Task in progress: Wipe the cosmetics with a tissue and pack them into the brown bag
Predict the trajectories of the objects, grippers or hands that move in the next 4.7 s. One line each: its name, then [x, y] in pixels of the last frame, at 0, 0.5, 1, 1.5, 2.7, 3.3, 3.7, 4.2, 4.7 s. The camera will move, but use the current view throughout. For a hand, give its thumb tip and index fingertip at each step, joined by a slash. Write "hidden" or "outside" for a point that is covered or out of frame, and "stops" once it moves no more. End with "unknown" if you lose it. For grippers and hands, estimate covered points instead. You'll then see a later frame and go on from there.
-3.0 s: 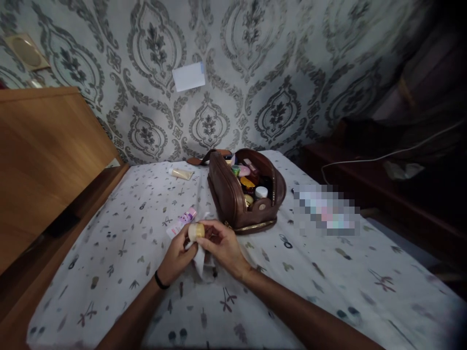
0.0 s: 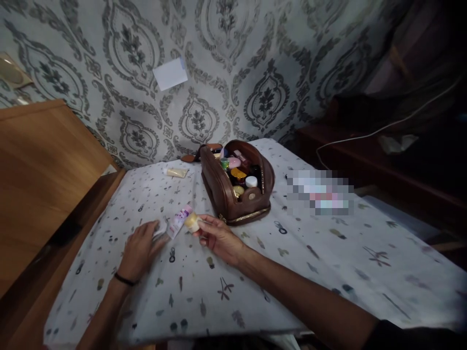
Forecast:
small yellow cream jar: [193, 223] [194, 227] [240, 164] [238, 178] [233, 180] stops
white tissue: [161, 228] [168, 233] [178, 240] [178, 240] [178, 240] [178, 240] [197, 250] [187, 256] [210, 240]
pink and white cosmetic tube: [179, 221] [179, 221] [179, 221] [179, 221] [183, 218] [186, 221] [202, 225] [207, 229] [204, 232]
left hand: [164, 235]/[159, 223] [191, 230]/[196, 218] [242, 166]/[235, 158] [238, 179]/[237, 176] [181, 228]/[179, 217] [181, 223]/[176, 233] [198, 246]/[197, 234] [172, 255]/[175, 254] [209, 228]/[210, 211]
right hand: [198, 222]/[197, 219] [198, 225]/[191, 222] [202, 249]/[192, 251] [195, 256]/[190, 256] [198, 254]/[193, 256] [192, 233]/[192, 224] [201, 210]/[199, 219] [207, 210]/[196, 215] [208, 205]/[187, 221]

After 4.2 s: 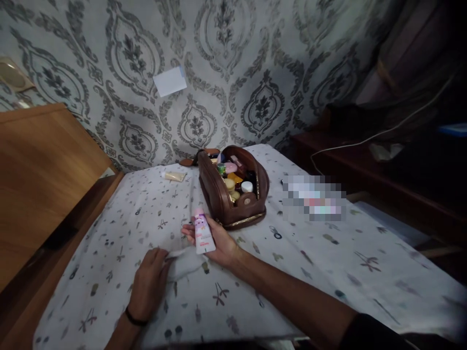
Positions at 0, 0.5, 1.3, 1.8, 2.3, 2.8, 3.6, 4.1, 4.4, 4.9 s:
white tissue: [182, 261] [205, 245] [193, 223] [183, 205] [187, 205] [200, 225] [174, 234] [177, 219] [182, 224] [185, 230]
pink and white cosmetic tube: [203, 233] [200, 236] [196, 241] [187, 237] [190, 233] [193, 230] [196, 225] [189, 224] [191, 221] [195, 219]
left hand: [168, 260]/[170, 258] [205, 233]/[206, 216] [177, 214]/[184, 210] [176, 212]/[177, 224] [181, 217]/[184, 205] [188, 224]/[190, 206] [167, 219]/[171, 224] [181, 219]/[175, 207] [187, 222]/[187, 220] [192, 227]/[193, 225]
right hand: [203, 214]/[192, 220] [204, 209]/[183, 225] [188, 226]/[185, 231] [185, 235]/[181, 238] [189, 231]/[186, 221] [196, 225]/[198, 228] [196, 220]/[190, 224] [191, 225]/[187, 222] [193, 226]/[191, 217] [198, 220]/[197, 220]

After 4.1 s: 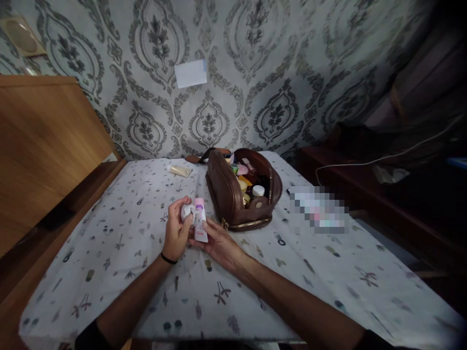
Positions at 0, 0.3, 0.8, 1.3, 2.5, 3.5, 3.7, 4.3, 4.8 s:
white tissue: [188, 213] [192, 219] [195, 226] [193, 223] [181, 240] [182, 237] [182, 237] hidden hidden
pink and white cosmetic tube: [200, 220] [202, 217] [205, 216] [204, 216] [196, 237] [197, 229] stops
left hand: [190, 214]/[185, 200] [196, 217]/[195, 215] [201, 223]/[202, 221] [197, 220]/[199, 217] [188, 211]/[185, 219] [188, 219]/[193, 216] [188, 217]/[183, 225] [187, 218]/[188, 221] [190, 217]/[185, 225]
right hand: [202, 221]/[196, 217] [204, 222]/[200, 213] [208, 217]/[205, 216] [207, 214]/[205, 216] [191, 250]/[191, 239] [192, 242]/[196, 237] stops

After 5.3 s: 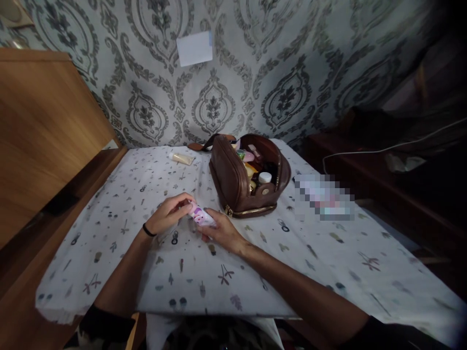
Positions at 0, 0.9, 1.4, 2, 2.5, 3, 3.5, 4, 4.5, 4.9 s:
left hand: [193, 205]/[195, 205] [192, 204]/[193, 207] [193, 208]/[199, 199] [194, 205]/[196, 199] [196, 204]/[195, 206] [197, 205]/[195, 205] [196, 206]/[195, 205] [194, 205]/[195, 200] [194, 205]/[194, 204] [182, 202]/[181, 193]
right hand: [196, 228]/[200, 224] [196, 227]/[200, 224] [195, 227]/[200, 222] [196, 227]/[201, 223] [195, 228]/[200, 223] [194, 228]/[199, 223] [195, 229]/[199, 223] [196, 228]/[198, 222] [197, 224]/[197, 221] [204, 212]/[200, 215]

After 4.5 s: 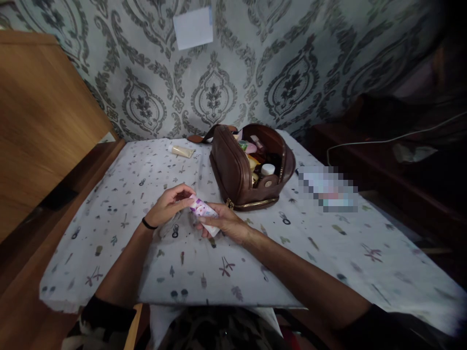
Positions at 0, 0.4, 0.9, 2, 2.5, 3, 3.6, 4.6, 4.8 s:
white tissue: hidden [152, 235] [174, 221] [197, 211] [174, 213] [171, 219] hidden [188, 223] [188, 223]
pink and white cosmetic tube: [204, 212] [200, 207] [201, 208] [206, 199] [194, 216] [201, 217] [204, 219] [262, 152] [271, 150]
left hand: [195, 199]/[195, 197] [182, 195]/[181, 187] [168, 223]/[181, 211] [204, 211]/[199, 202] [184, 217]/[182, 211] [167, 223]/[174, 200] [209, 209]/[204, 210] [269, 149]/[280, 134] [270, 151]/[279, 139]
right hand: [198, 218]/[198, 214] [205, 206]/[201, 209] [203, 214]/[198, 208] [199, 212]/[198, 209] [205, 212]/[204, 211] [215, 199]/[207, 207] [216, 200]/[204, 208] [214, 192]/[200, 207] [215, 193]/[199, 207]

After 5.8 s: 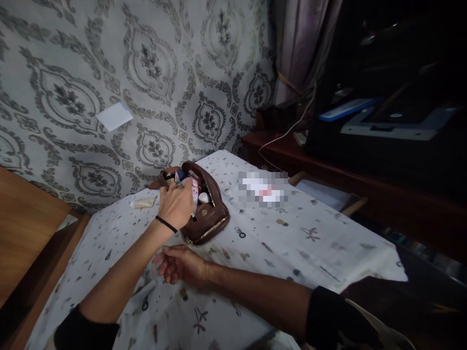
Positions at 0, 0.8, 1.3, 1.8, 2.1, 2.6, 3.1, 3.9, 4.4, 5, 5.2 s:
gold tube with white cap: [143, 203] [143, 203] [143, 203] [143, 203] [143, 203] [143, 203] [143, 203] [143, 203] [148, 203] [143, 235] [153, 256]
left hand: [189, 191]/[190, 186] [190, 198]/[188, 200] [191, 204]/[189, 201] [193, 218]/[184, 215] [191, 213]/[188, 215] [190, 217]/[187, 215] [192, 217]/[189, 217] [132, 209]/[134, 203] [146, 208]/[151, 201] [140, 210]/[151, 222] [141, 219]/[161, 232]
right hand: [160, 243]/[155, 264] [160, 246]/[155, 262] [160, 248]/[154, 262] [159, 247]/[155, 262] [160, 247]/[155, 262] [160, 248]/[155, 262] [160, 247]/[155, 261] [162, 247]/[157, 259] [165, 244]/[159, 256] [160, 249]/[156, 247] [158, 244]/[148, 256]

